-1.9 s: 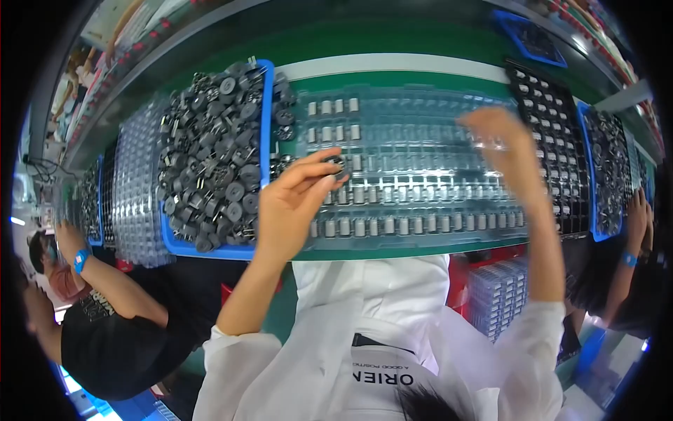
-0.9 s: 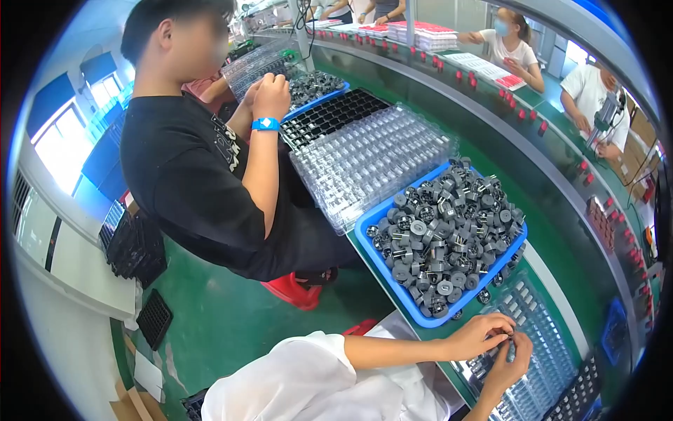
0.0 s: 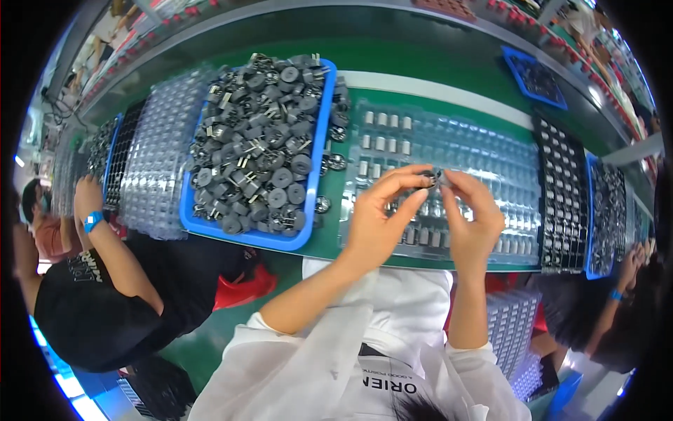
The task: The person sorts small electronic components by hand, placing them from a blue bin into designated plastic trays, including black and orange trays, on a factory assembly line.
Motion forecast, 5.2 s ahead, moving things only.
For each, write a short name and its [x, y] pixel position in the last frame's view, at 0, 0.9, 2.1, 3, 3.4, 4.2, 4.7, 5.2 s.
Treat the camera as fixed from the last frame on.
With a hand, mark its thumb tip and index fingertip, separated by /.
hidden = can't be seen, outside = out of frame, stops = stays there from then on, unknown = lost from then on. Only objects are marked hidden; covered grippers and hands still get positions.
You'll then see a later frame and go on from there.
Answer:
gray round plug base: [431, 178] [431, 221] [578, 197] hidden hidden hidden hidden hidden
gray round plug base: hidden hidden hidden [333, 162] [393, 206] [430, 231] [434, 237] [451, 229]
small silver component: [442, 177] [437, 220] hidden hidden hidden hidden hidden hidden
small silver component: hidden hidden hidden [416, 207] [404, 210] [447, 233] [443, 238] [456, 230]
left hand: [417, 196]/[423, 182] [425, 235]/[434, 194] [241, 125]/[245, 113] [332, 174]/[331, 165] [391, 219]/[392, 209] [422, 246]/[429, 199] [427, 249]/[438, 205] [322, 154]/[341, 129]
right hand: [446, 192]/[449, 173] [448, 230]/[446, 221] [578, 202]/[581, 193] [418, 220]/[420, 201] [412, 213]/[415, 204] [451, 244]/[457, 235] [446, 247]/[450, 239] [449, 245]/[458, 232]

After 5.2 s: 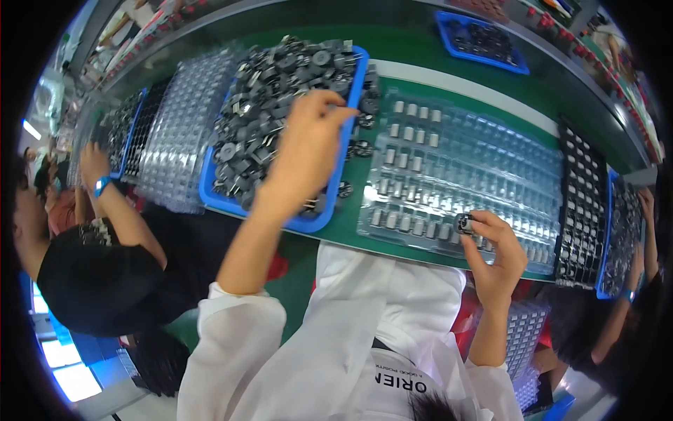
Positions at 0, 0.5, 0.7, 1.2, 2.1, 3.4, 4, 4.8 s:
gray round plug base: [465, 223] [593, 209] [595, 193] hidden hidden hidden hidden hidden
gray round plug base: hidden hidden hidden [364, 145] [407, 178] [444, 222] [473, 217] [589, 174]
small silver component: [433, 140] [433, 140] [433, 140] [433, 140] [423, 140] [452, 223] [478, 217] hidden
left hand: [339, 139]/[360, 116] [283, 91]/[285, 81] [281, 94]/[286, 84] [358, 157]/[369, 142] [411, 188]/[414, 175] [436, 235]/[450, 189] [318, 107]/[332, 90] [309, 107]/[318, 98]
right hand: [461, 240]/[471, 226] [589, 217]/[595, 211] [591, 197]/[596, 191] [573, 184]/[570, 170] [425, 142]/[426, 133] [462, 236]/[463, 224] [471, 232]/[479, 215] [588, 179]/[589, 173]

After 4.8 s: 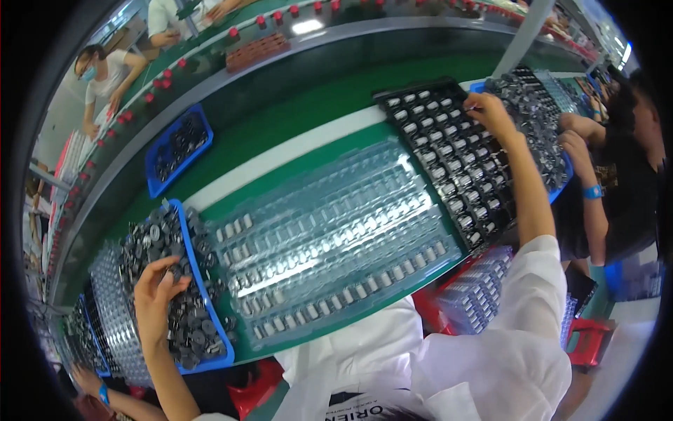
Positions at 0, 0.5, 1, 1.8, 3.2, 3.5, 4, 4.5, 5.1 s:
gray round plug base: [177, 269] [265, 289] [276, 271] [273, 259] [315, 278] [363, 233] hidden hidden hidden
gray round plug base: hidden hidden hidden hidden hidden hidden hidden [219, 277] [261, 272]
small silver component: [247, 221] [247, 221] [257, 237] [274, 264] [313, 280] hidden hidden hidden hidden
left hand: [169, 274]/[173, 258] [282, 297]/[254, 286] [281, 276]/[279, 264] [278, 275]/[274, 265] [210, 277]/[207, 257] [182, 282]/[178, 270] [176, 273]/[177, 262] [208, 281]/[210, 268] [266, 286]/[267, 277]
right hand: [471, 113]/[469, 106] [286, 208]/[269, 198] [261, 212]/[260, 202] [285, 265]/[279, 254] [326, 288]/[316, 275] [378, 240]/[372, 224] [453, 105]/[447, 98] [448, 108]/[441, 102] [270, 217]/[251, 205]

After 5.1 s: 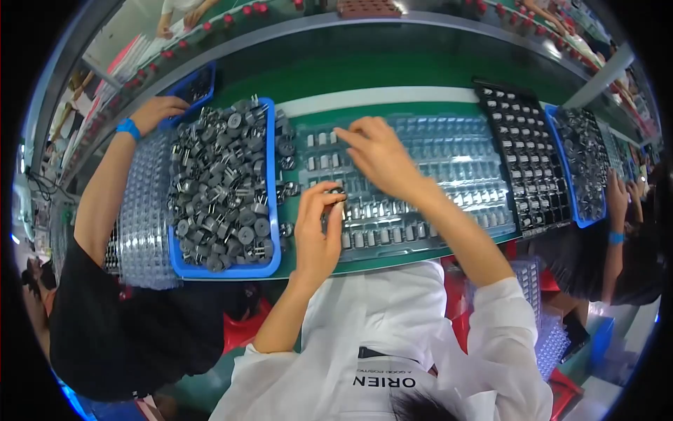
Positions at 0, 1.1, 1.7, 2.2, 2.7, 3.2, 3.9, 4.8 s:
gray round plug base: [335, 194] [338, 184] [375, 212] [377, 213] [381, 208] [495, 155] hidden hidden
gray round plug base: hidden hidden hidden hidden hidden hidden [260, 161] [335, 208]
small silver component: [333, 137] [361, 169] [381, 212] [382, 212] [384, 207] hidden hidden hidden
left hand: [336, 208]/[340, 200] [335, 202]/[336, 189] [372, 227]/[362, 189] [377, 227]/[368, 190] [331, 196]/[336, 171] [219, 132]/[221, 122] [250, 179]/[251, 163] [340, 218]/[339, 208]
right hand: [355, 149]/[342, 131] [368, 175]/[366, 163] [398, 219]/[393, 208] [400, 219]/[395, 209] [389, 224]/[386, 205] [498, 167]/[499, 156] [521, 103]/[516, 95] [337, 168]/[331, 159]

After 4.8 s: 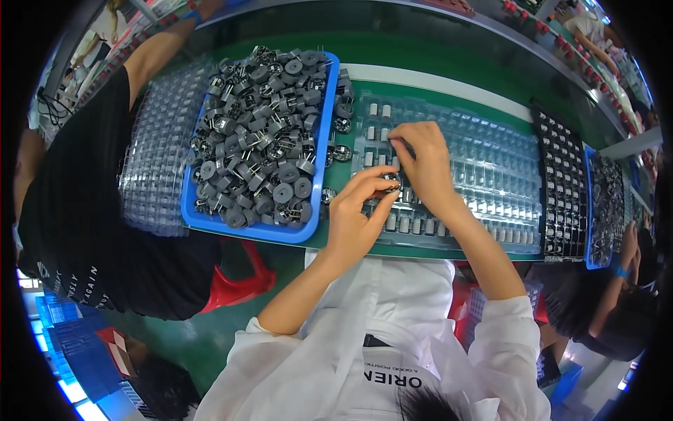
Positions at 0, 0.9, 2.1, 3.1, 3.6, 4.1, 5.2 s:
gray round plug base: [390, 182] [436, 221] [450, 220] [567, 134] hidden hidden hidden
gray round plug base: hidden hidden hidden [328, 135] [366, 167] [386, 176] [387, 180]
small silver component: [396, 137] [445, 221] hidden hidden hidden hidden hidden
small silver component: [386, 111] [386, 111] [386, 111] [386, 111] [386, 111] [386, 111] [415, 166]
left hand: [393, 194]/[394, 183] [432, 234]/[437, 190] [334, 121]/[342, 98] [318, 135]/[322, 123] [363, 175]/[368, 157] [389, 189]/[393, 177] [386, 194]/[390, 168]
right hand: [398, 143]/[395, 132] [454, 233]/[454, 221] [448, 234]/[453, 218] [567, 141]/[567, 134] [574, 140]/[574, 139] [406, 121]/[398, 106] [422, 174]/[419, 156]

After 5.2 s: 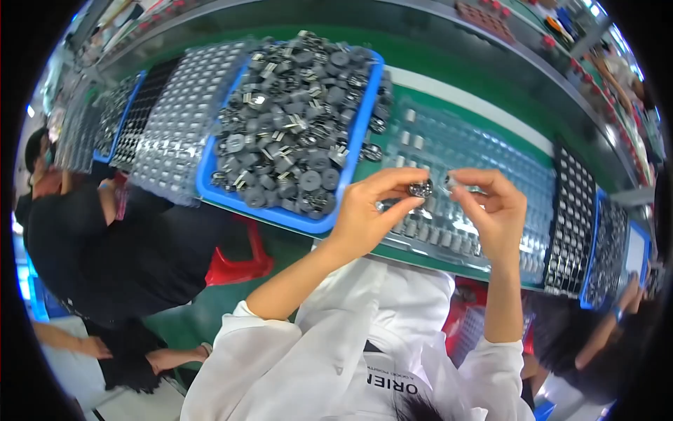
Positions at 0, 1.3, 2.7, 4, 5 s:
gray round plug base: [420, 189] [458, 234] [539, 242] hidden hidden
gray round plug base: hidden hidden hidden [429, 226] [454, 241]
small silver component: [450, 182] [466, 234] hidden hidden hidden
left hand: [416, 203]/[425, 179] [447, 246]/[462, 197] [305, 145]/[310, 137] [423, 237]/[432, 228] [451, 251]/[455, 243]
right hand: [454, 190]/[455, 174] [466, 242]/[473, 236] [536, 255]/[544, 244] [542, 264]/[546, 248] [521, 277]/[530, 275]

